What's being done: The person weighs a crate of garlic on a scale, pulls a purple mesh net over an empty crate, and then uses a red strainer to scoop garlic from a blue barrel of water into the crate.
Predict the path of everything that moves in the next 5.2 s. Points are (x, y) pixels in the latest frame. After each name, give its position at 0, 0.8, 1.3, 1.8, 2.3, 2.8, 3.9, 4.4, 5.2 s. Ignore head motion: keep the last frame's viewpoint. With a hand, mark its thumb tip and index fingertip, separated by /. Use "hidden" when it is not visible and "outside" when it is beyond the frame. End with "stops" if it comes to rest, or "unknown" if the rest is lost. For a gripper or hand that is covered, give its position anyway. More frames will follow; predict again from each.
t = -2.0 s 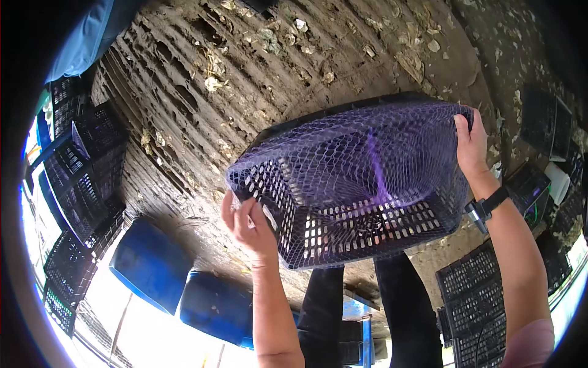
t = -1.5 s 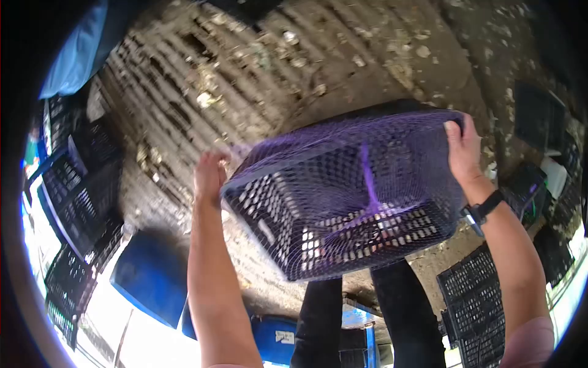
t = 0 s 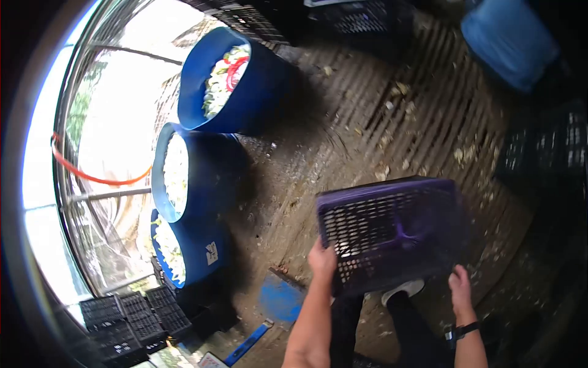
black crate lined with purple mesh net: (390, 235) (264, 234) (275, 242) (276, 247) stops
red plastic strainer: (236, 72) (236, 72) (236, 72) (235, 77) (245, 73) (211, 72) (201, 170) (189, 181) (202, 233)
left hand: (333, 242)/(325, 236) (246, 282)/(251, 285) (274, 281)/(282, 284) (181, 174)/(183, 175) (189, 176)/(192, 178) (185, 173)/(188, 176) (178, 210)/(176, 222) (171, 213)/(176, 223) (188, 283)/(194, 268)
right hand: (451, 279)/(457, 266) (304, 129)/(304, 117) (215, 83)/(216, 81) (224, 72)/(217, 71) (228, 67)/(228, 63) (200, 64)/(193, 63) (197, 175)/(200, 176) (177, 172)/(181, 174) (187, 221)/(179, 222)

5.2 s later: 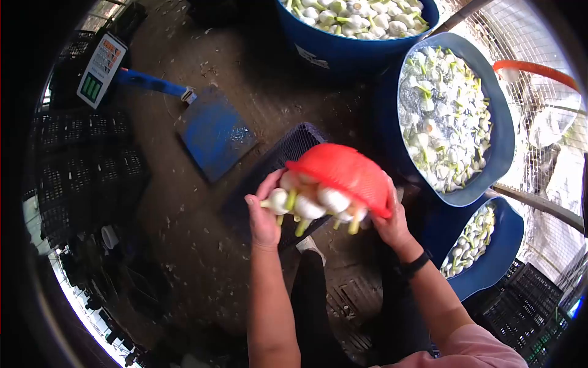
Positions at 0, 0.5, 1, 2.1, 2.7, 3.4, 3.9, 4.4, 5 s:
red plastic strainer: (340, 178) (483, 133) (450, 132) (466, 111) (340, 167) (500, 140) (452, 92) (438, 78) (471, 118)
left hand: (242, 196)/(279, 169) (361, 169)/(343, 154) (406, 93)/(391, 94) (408, 94)/(389, 92) (240, 166)/(269, 150) (401, 75)/(380, 69) (407, 75)/(394, 74) (407, 73)/(394, 74) (384, 73)/(382, 80)
right hand: (371, 205)/(383, 176) (483, 167)/(486, 160) (453, 148)/(454, 144) (478, 138)/(471, 137) (374, 193)/(383, 162) (496, 156)/(497, 158) (448, 106)/(444, 107) (440, 103)/(434, 102) (477, 151)/(469, 148)

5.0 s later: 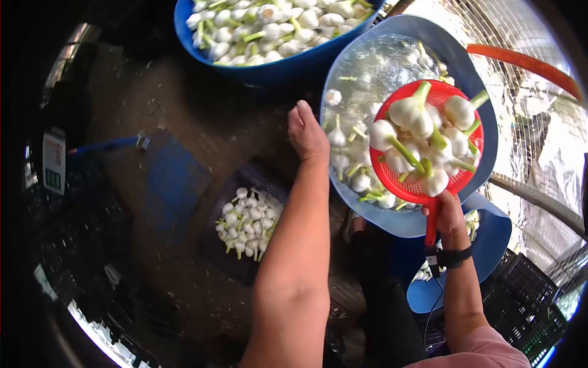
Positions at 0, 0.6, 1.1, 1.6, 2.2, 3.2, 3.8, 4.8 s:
red plastic strainer: (426, 142) (295, 209) (350, 232) (482, 268) (450, 284) (449, 305) (455, 317) (457, 225)
left hand: (301, 102)/(305, 106) (260, 319)/(262, 316) (278, 281)/(278, 278) (395, 241)/(395, 226) (407, 164)/(418, 149) (431, 212)/(436, 191) (452, 225)/(446, 219) (452, 233)/(452, 216)
right hand: (437, 183)/(427, 176) (310, 242)/(332, 220) (362, 273)/(372, 253) (470, 294)/(466, 289) (442, 304)/(439, 301) (438, 325)/(436, 320) (444, 334)/(442, 329) (451, 236)/(450, 232)

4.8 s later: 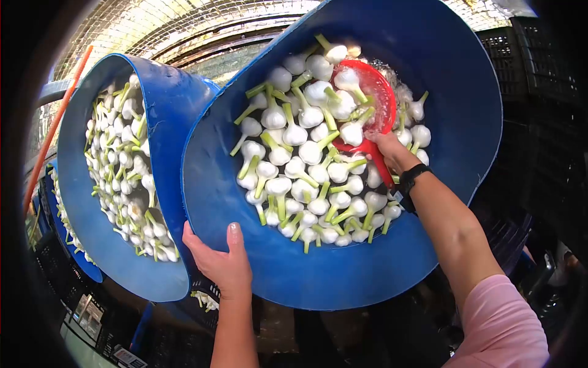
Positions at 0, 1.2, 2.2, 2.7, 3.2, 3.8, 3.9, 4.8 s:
red plastic strainer: (358, 106) (321, 231) (194, 330) (419, 151) (317, 182) (294, 210) (301, 215) (226, 353)
left hand: (232, 224)/(189, 219) (174, 246)/(182, 228) (282, 365)/(281, 361) (235, 264)/(217, 255) (231, 263)/(218, 255) (217, 277)/(215, 256) (216, 277)/(215, 256) outside
right hand: (366, 131)/(363, 126) (364, 282)/(357, 262) (219, 353)/(221, 342) (441, 179)/(461, 154) (338, 198)/(337, 196) (329, 231)/(324, 224) (339, 242)/(333, 231) outside/(245, 360)

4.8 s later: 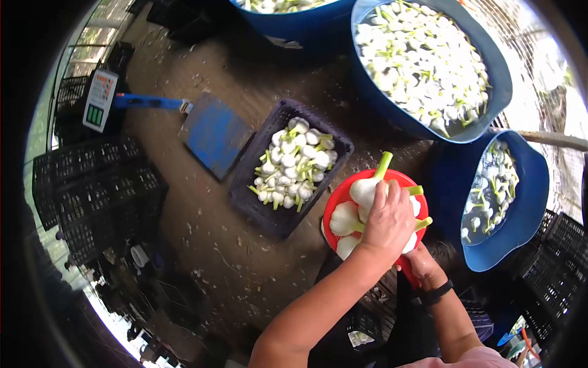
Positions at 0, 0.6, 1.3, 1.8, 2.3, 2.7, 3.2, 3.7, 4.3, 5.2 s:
red plastic strainer: (375, 215) (340, 197) (362, 163) (516, 229) (515, 201) (497, 162) (478, 165) (508, 203) (377, 211) (461, 209)
left hand: (403, 212)/(399, 204) (274, 238)/(259, 230) (326, 294)/(320, 289) (468, 200)/(462, 185) (487, 160)/(481, 147) (488, 160)/(484, 148) (501, 156)/(484, 145) (492, 153)/(481, 148) (336, 294)/(327, 287) (336, 251)/(332, 249)
right hand: (396, 246)/(392, 237) (361, 221)/(360, 212) (376, 198)/(386, 182) (512, 243)/(508, 243) (511, 212)/(515, 216) (495, 178)/(492, 177) (484, 186)/(477, 183) (509, 228)/(503, 224) (400, 243)/(393, 234) (465, 247)/(484, 230)

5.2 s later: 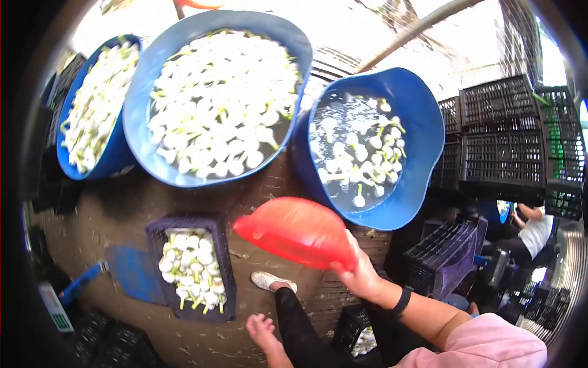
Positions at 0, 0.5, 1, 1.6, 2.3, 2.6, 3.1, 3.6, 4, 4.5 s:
red plastic strainer: (296, 234) (388, 142) (366, 164) (330, 163) (372, 184) (310, 234) (209, 255) (311, 233) (404, 174) (388, 172)
left hand: (254, 317)/(254, 316) (296, 190)/(281, 189) (322, 156)/(305, 153) (323, 155)/(306, 155) (348, 234)/(321, 223) (303, 335)/(284, 333) (294, 348)/(282, 346) (295, 317)/(283, 315) (327, 159)/(307, 154) (318, 155)/(304, 153)
right hand: (331, 259)/(339, 229) (407, 169)/(414, 148) (376, 172)/(374, 167) (353, 174)/(346, 173) (399, 201)/(394, 199) (348, 254)/(342, 246) (234, 275)/(232, 253) (339, 258)/(334, 252) (412, 192)/(408, 194) (388, 183)/(386, 187)

